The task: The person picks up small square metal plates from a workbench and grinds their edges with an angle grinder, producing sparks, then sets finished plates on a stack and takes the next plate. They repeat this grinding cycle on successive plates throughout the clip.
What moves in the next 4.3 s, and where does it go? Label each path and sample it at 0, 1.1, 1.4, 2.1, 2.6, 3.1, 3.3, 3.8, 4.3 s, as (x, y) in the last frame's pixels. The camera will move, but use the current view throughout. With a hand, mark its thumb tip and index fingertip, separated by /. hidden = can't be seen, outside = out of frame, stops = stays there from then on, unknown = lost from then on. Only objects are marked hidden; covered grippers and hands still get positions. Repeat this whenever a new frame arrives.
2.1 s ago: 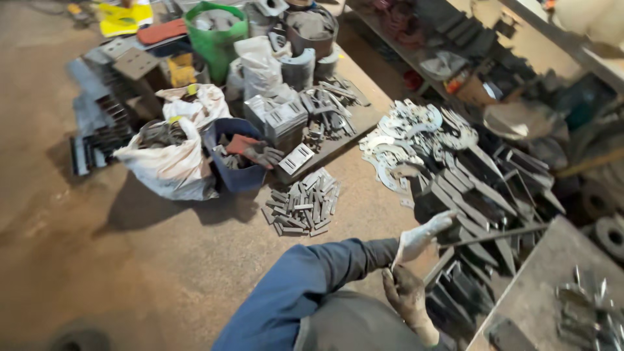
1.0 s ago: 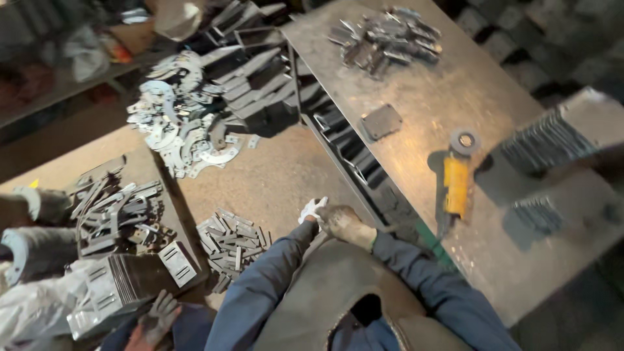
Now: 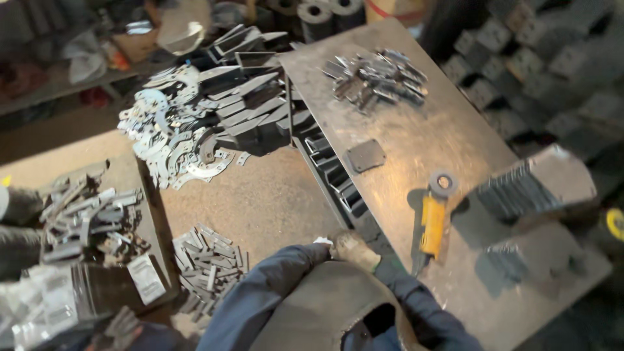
left hand: (350, 244)/(344, 235) (369, 191)/(372, 184) (359, 188)/(365, 182) (366, 209)/(374, 209) (371, 209)/(377, 207) (389, 205)/(390, 198) (409, 211)/(410, 204) (458, 222)/(456, 210) (470, 162)/(469, 158)
right hand: (319, 240)/(320, 232) (330, 122)/(329, 114) (341, 158)/(346, 151) (371, 171)/(380, 168) (361, 172)/(366, 171) (367, 186)/(373, 183) (384, 197)/(388, 191) (422, 202)/(431, 196) (445, 215)/(456, 202)

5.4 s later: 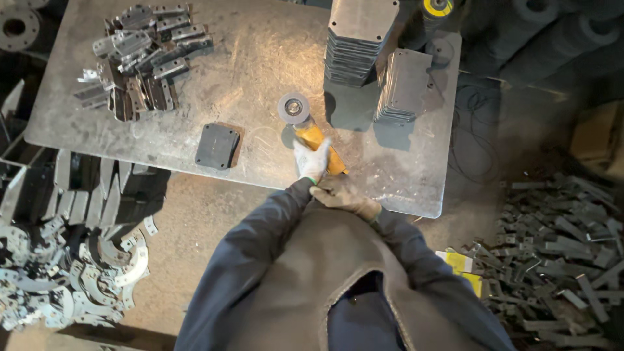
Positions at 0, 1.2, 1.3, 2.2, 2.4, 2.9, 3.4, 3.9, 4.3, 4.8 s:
yellow angle grinder: (312, 137) (366, 147) (366, 147) (392, 171) (402, 173) (388, 188) (372, 186) (382, 173) (374, 182) (363, 198)
left hand: (334, 129)/(288, 128) (358, 184)/(342, 140) (355, 186)/(340, 146) (331, 223)/(338, 191) (323, 225)/(342, 189) (334, 222)/(350, 201) (336, 224)/(348, 199) (331, 226)/(333, 192) (237, 180)/(209, 150) (196, 155)/(177, 137)
right hand: (307, 191)/(313, 189) (350, 154)/(326, 143) (352, 151)/(331, 139) (372, 170)/(365, 136) (388, 169)/(379, 138) (389, 173)/(380, 150) (366, 172)/(360, 158) (340, 174)/(335, 157) (329, 177)/(330, 163) (321, 194)/(326, 178)

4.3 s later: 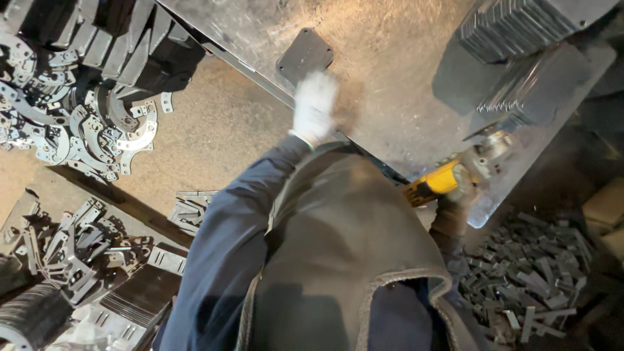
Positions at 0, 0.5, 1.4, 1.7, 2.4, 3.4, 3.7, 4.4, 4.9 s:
yellow angle grinder: (456, 173) (438, 179) (445, 182) (447, 183) (446, 186) (425, 179) stops
square metal plate with four holes: (304, 57) (309, 56) (359, 105) (380, 114) (382, 126) (375, 150) stops
left hand: (349, 116)/(341, 71) (320, 69)/(309, 37) (361, 100)/(359, 95) (385, 112)/(388, 96) (392, 126)/(398, 112) (383, 145)/(394, 137) (382, 145)/(393, 138) (381, 147)/(392, 136) (385, 149)/(393, 136)
right hand: (460, 162)/(463, 146) (436, 173)/(444, 157) (436, 177)/(449, 167) (434, 177)/(452, 167) (427, 183)/(451, 170) (408, 181)/(428, 161) (408, 181)/(430, 161) stops

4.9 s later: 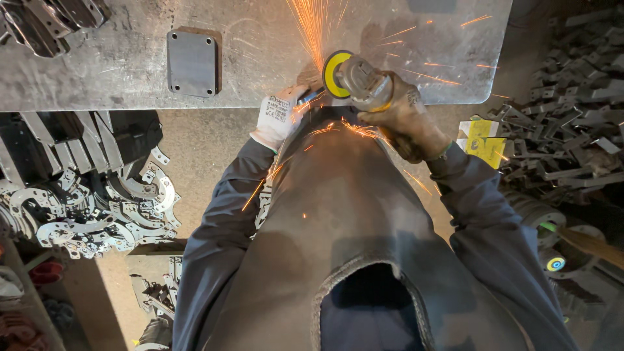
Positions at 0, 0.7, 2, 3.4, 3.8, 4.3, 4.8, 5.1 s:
yellow angle grinder: (376, 98) (372, 97) (371, 95) (391, 90) (357, 105) (394, 92) (380, 103) (364, 107)
square metal plate with four holes: (315, 98) (311, 96) (310, 96) (314, 93) (300, 102) (314, 92) (317, 96) (312, 104)
right hand: (357, 118)/(373, 71) (357, 118)/(368, 72) (355, 117)/(366, 72) (368, 104)/(382, 70) (348, 130)/(355, 80) (373, 104)/(390, 72) (363, 124)/(376, 84) (355, 133)/(368, 85)

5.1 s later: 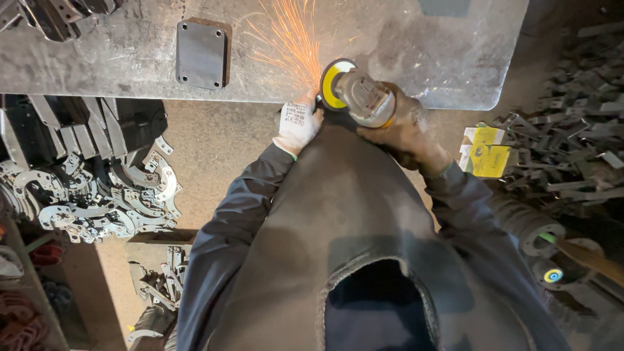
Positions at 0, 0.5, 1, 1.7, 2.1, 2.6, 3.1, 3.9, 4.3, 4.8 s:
yellow angle grinder: (373, 107) (401, 97) (411, 117) (396, 117) (406, 119) (399, 124) (406, 125) (406, 126) (417, 129) (397, 125)
square metal plate with four holes: (321, 101) (333, 94) (320, 89) (337, 103) (343, 105) (339, 116) (336, 106) (340, 97) (309, 91) (334, 99)
left hand: (326, 103)/(325, 78) (325, 100)/(328, 79) (316, 90)/(312, 81) (334, 108)/(341, 91) (330, 114)/(336, 98) (327, 120)/(337, 102) (326, 115)/(329, 100) (333, 101)/(333, 89) (305, 86)/(304, 72) (327, 106)/(328, 94)
right hand: (363, 133)/(379, 86) (381, 105)/(394, 82) (391, 129)/(409, 100) (376, 134)/(398, 93) (387, 132)/(397, 106) (382, 144)/(396, 106) (385, 142)/(399, 109) (390, 137)/(395, 112) (398, 141)/(410, 117) (378, 144)/(407, 102)

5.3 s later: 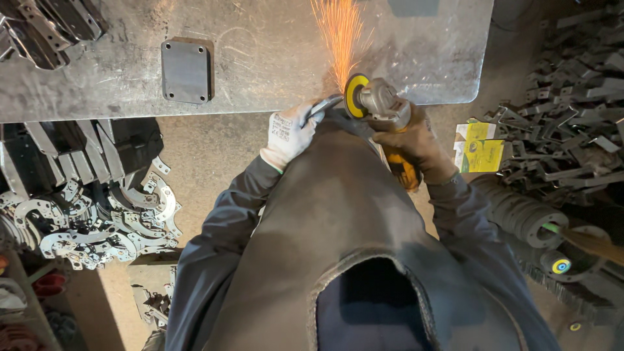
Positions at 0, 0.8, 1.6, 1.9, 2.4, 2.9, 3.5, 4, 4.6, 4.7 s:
yellow angle grinder: (390, 119) (391, 121) (401, 123) (395, 121) (397, 122) (392, 120) (404, 125) (402, 126) (388, 120) (390, 119)
square metal plate with four holes: (327, 106) (328, 118) (326, 113) (330, 119) (324, 109) (326, 112) (302, 91) (307, 95) (328, 108) (332, 109)
left hand: (317, 117)/(321, 100) (318, 122)/(323, 106) (308, 123)/(316, 102) (317, 123)/(324, 105) (313, 120)/(314, 107) (315, 122)/(319, 107) (293, 91)/(291, 78) (311, 88)/(303, 84) (331, 113)/(331, 97) (331, 114)/(330, 98)
right hand: (376, 137)/(390, 95) (375, 142)/(391, 102) (386, 142)/(389, 110) (379, 141)/(385, 105) (380, 139)/(385, 115) (376, 139)/(382, 107) (389, 137)/(393, 114) (383, 141)/(397, 112) (371, 140)/(390, 97) (374, 139)/(388, 100)

